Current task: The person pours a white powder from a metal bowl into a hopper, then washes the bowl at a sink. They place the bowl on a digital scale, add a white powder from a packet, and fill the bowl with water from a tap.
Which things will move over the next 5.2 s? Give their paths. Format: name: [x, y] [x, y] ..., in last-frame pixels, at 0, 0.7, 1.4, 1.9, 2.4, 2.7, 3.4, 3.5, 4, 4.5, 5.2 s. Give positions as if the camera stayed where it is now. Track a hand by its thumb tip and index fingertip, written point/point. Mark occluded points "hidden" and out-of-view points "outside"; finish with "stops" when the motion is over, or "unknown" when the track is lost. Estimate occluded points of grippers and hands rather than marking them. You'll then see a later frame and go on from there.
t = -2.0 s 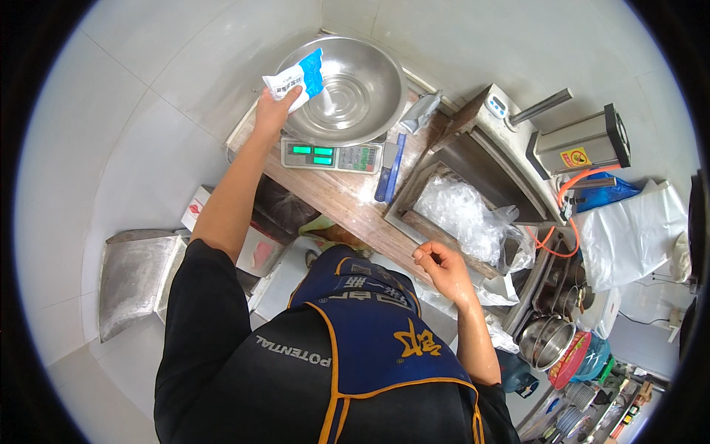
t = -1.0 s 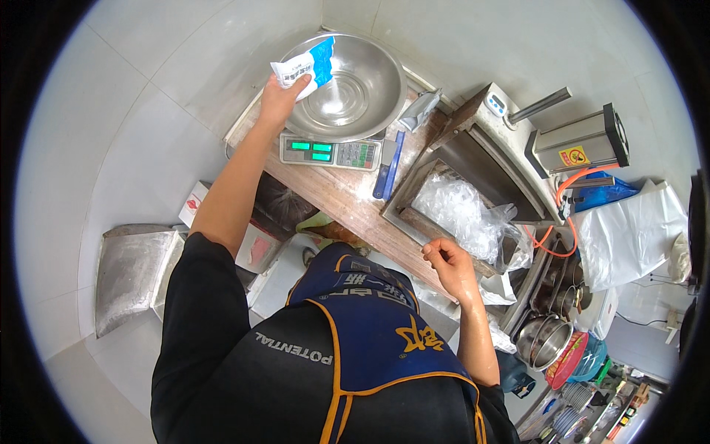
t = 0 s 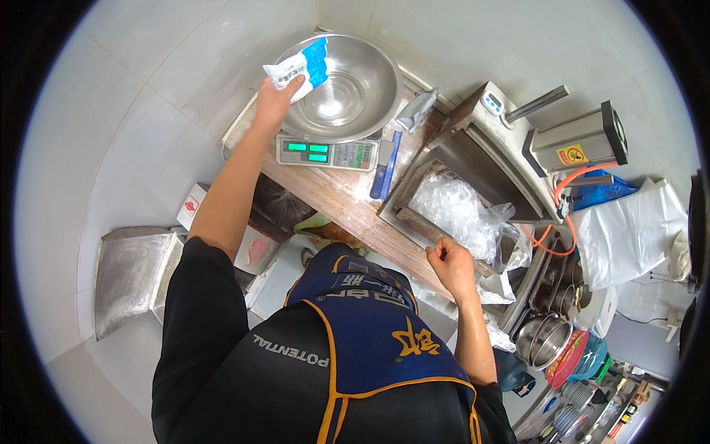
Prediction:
blue and white powder packet: [301, 69] [297, 73] [298, 62] [300, 58] [303, 58] [303, 56] [304, 53] stops
left hand: [302, 78]/[292, 76] [304, 81]/[295, 77] [303, 71]/[294, 68] [305, 66]/[295, 63] [307, 66]/[298, 63] unknown
right hand: [431, 250]/[442, 258] [430, 342]/[429, 348] [440, 321]/[438, 327] stops

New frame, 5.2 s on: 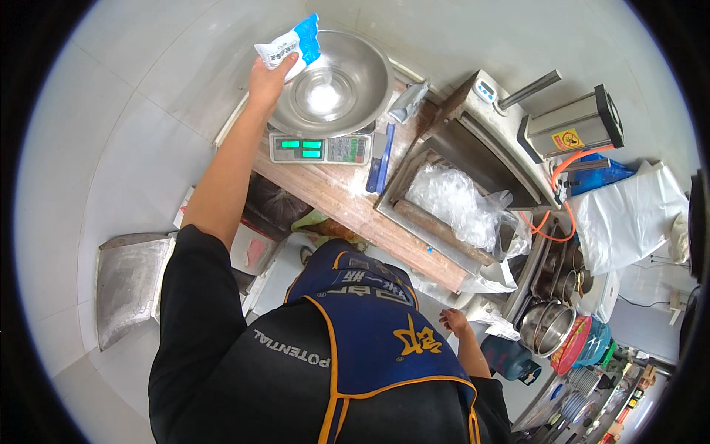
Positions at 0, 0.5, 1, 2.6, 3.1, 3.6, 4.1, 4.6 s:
blue and white powder packet: [292, 47] [288, 46] [284, 45] [285, 42] [286, 40] [385, 181] [397, 142] [427, 117]
left hand: [297, 55]/[287, 52] [294, 56]/[286, 53] [284, 51]/[280, 50] [285, 49]/[280, 46] [272, 53]/[288, 48] [348, 171]/[379, 169] [325, 190]/[344, 195] [343, 208]/[340, 203]
right hand: [444, 311]/[440, 316] [445, 310]/[442, 315] [446, 310]/[443, 314] [445, 309]/[442, 313] [437, 304]/[438, 303] [391, 209]/[395, 210] [400, 153]/[394, 161] [407, 129]/[400, 132]

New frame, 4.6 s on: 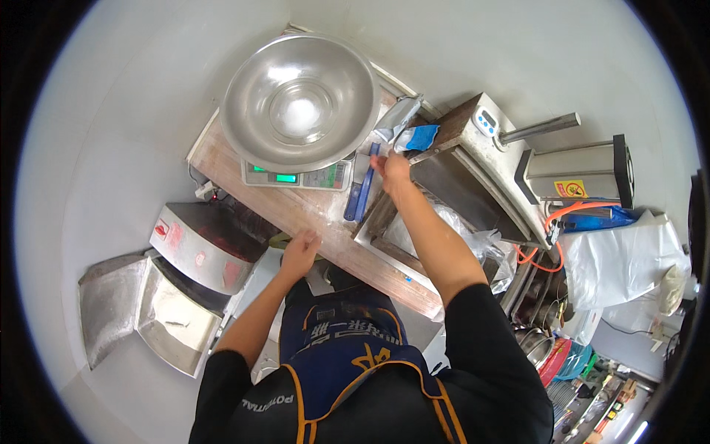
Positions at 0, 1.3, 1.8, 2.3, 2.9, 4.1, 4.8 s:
left hand: [317, 240]/[315, 233] [294, 200]/[295, 197] [241, 145]/[257, 158] [219, 147]/[235, 159] [230, 138]/[241, 150] [241, 132]/[244, 146] [243, 131]/[244, 144]
right hand: [391, 152]/[383, 155] [415, 337]/[409, 337] [374, 382]/[370, 381] [357, 400]/[352, 400] [372, 391]/[367, 390] stops

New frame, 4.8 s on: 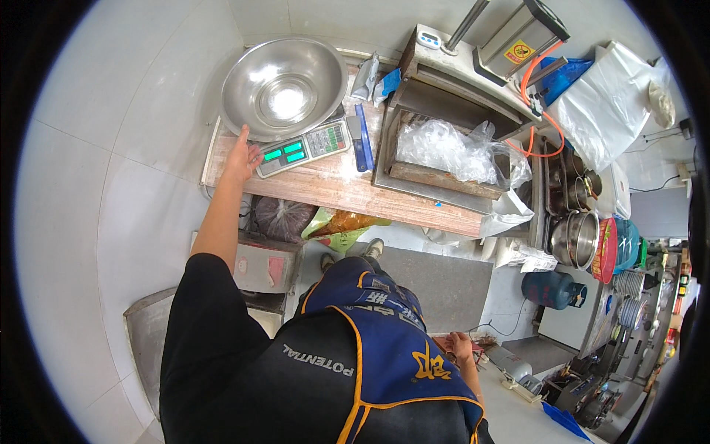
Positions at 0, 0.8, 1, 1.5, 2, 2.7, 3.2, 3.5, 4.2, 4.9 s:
large stainless steel bowl: [284, 90] [285, 88] [268, 79] [443, 163] [597, 294] [594, 355] [590, 369] [593, 372] [579, 422] outside
left hand: [246, 125]/[249, 144] [269, 145]/[269, 135] [242, 137]/[249, 129] [367, 230]/[361, 230] [592, 287]/[591, 288] [592, 337]/[590, 338] [599, 350]/[597, 351] [599, 359]/[598, 359] [584, 408]/[583, 408] [563, 441]/[561, 442]
right hand: [453, 332]/[449, 334] [451, 343]/[447, 348] [449, 339]/[445, 341] [473, 346]/[468, 349] [521, 352]/[516, 351] [550, 371]/[547, 370] [560, 387]/[557, 384] [556, 399]/[554, 397] outside outside

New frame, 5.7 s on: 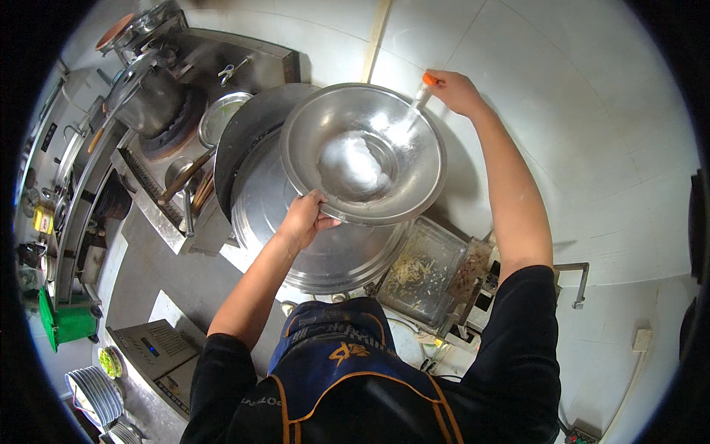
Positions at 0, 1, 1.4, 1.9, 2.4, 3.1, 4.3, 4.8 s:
large stainless steel bowl: [363, 154] [364, 159] [365, 162] [365, 158] [363, 152] [362, 164] [362, 181] [362, 182]
left hand: [322, 194]/[331, 198] [326, 198]/[334, 201] [326, 200]/[333, 204] [326, 199]/[335, 202] [329, 197]/[337, 198] [326, 206]/[333, 209] [328, 219]/[334, 224] [328, 220]/[332, 224]
right hand: [433, 87]/[430, 74] [431, 86]/[428, 74] [430, 85]/[427, 72] [429, 86]/[428, 77] [376, 7]/[378, 4] [412, 74]/[418, 69] [431, 88]/[430, 73] [432, 88]/[429, 70]

